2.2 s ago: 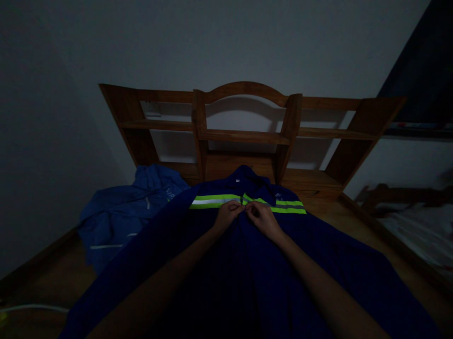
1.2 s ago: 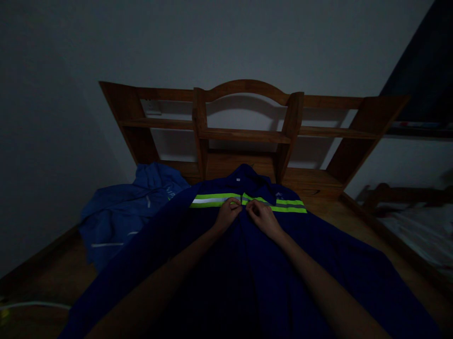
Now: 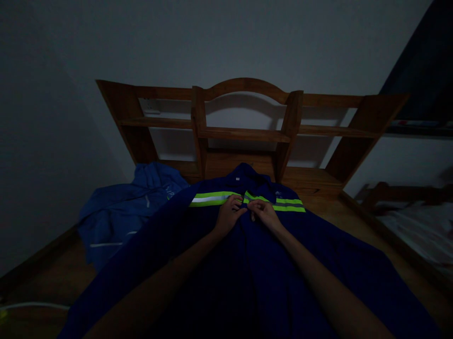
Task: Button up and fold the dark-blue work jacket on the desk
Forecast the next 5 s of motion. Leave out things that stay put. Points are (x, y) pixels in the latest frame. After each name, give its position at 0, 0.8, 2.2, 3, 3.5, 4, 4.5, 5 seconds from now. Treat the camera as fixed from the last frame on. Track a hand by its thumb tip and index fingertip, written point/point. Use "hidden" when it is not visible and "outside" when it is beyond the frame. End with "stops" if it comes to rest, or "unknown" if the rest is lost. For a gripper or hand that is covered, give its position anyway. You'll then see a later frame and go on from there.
dark-blue work jacket with reflective stripes: (246, 256) (246, 258) (244, 246) (246, 248) stops
left hand: (247, 210)/(243, 201) (211, 192)/(209, 185) (238, 203)/(236, 206) (242, 222)/(241, 218) (245, 216)/(242, 213) (246, 217)/(244, 214) stops
right hand: (249, 204)/(250, 207) (288, 201)/(295, 193) (263, 204)/(261, 207) (256, 220)/(245, 217) (255, 213)/(250, 211) (253, 215)/(250, 213) stops

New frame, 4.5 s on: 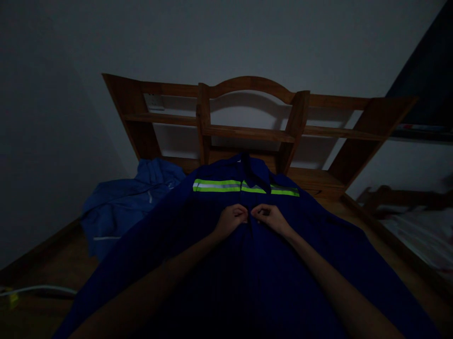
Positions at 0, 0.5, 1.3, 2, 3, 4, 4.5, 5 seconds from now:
left hand: (247, 215)/(247, 213) (248, 213)/(249, 213) (246, 216)/(243, 212) (246, 217)/(244, 210) (251, 221)/(247, 212) (245, 218)/(249, 211) (251, 214)/(251, 206) (187, 202)/(181, 197)
right hand: (253, 215)/(252, 214) (253, 216)/(253, 214) (251, 219)/(251, 215) (251, 215)/(251, 214) (252, 214)/(251, 215) (251, 218)/(252, 211) (253, 218)/(253, 210) (314, 212)/(319, 207)

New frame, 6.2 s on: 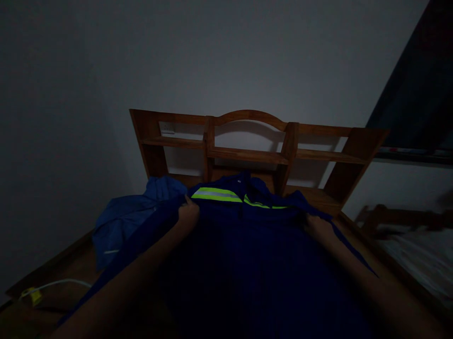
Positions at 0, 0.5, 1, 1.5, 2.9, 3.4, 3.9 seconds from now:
left hand: (198, 209)/(193, 204) (247, 227)/(246, 214) (246, 227)/(240, 216) (246, 239)/(248, 220) (244, 238)/(244, 210) (241, 214)/(243, 205) (246, 236)/(243, 228)
right hand: (304, 222)/(305, 219) (263, 284)/(265, 263) (260, 307)/(257, 304) (260, 236)/(251, 227) (264, 231)/(258, 225) (256, 239)/(249, 232) (255, 229)/(252, 226)

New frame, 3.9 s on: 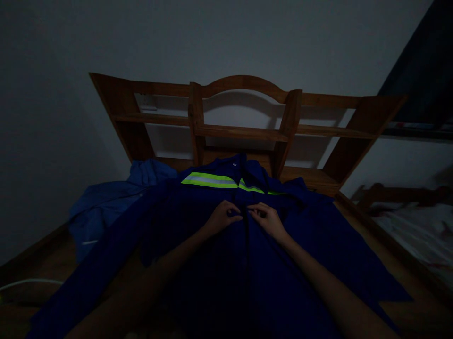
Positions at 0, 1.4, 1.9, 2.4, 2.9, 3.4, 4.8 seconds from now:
right hand: (251, 212)/(248, 209) (248, 218)/(247, 214) (247, 220)/(246, 216) (247, 219)/(247, 216) (249, 216)/(247, 214) (249, 216)/(247, 216) (250, 222)/(247, 220)

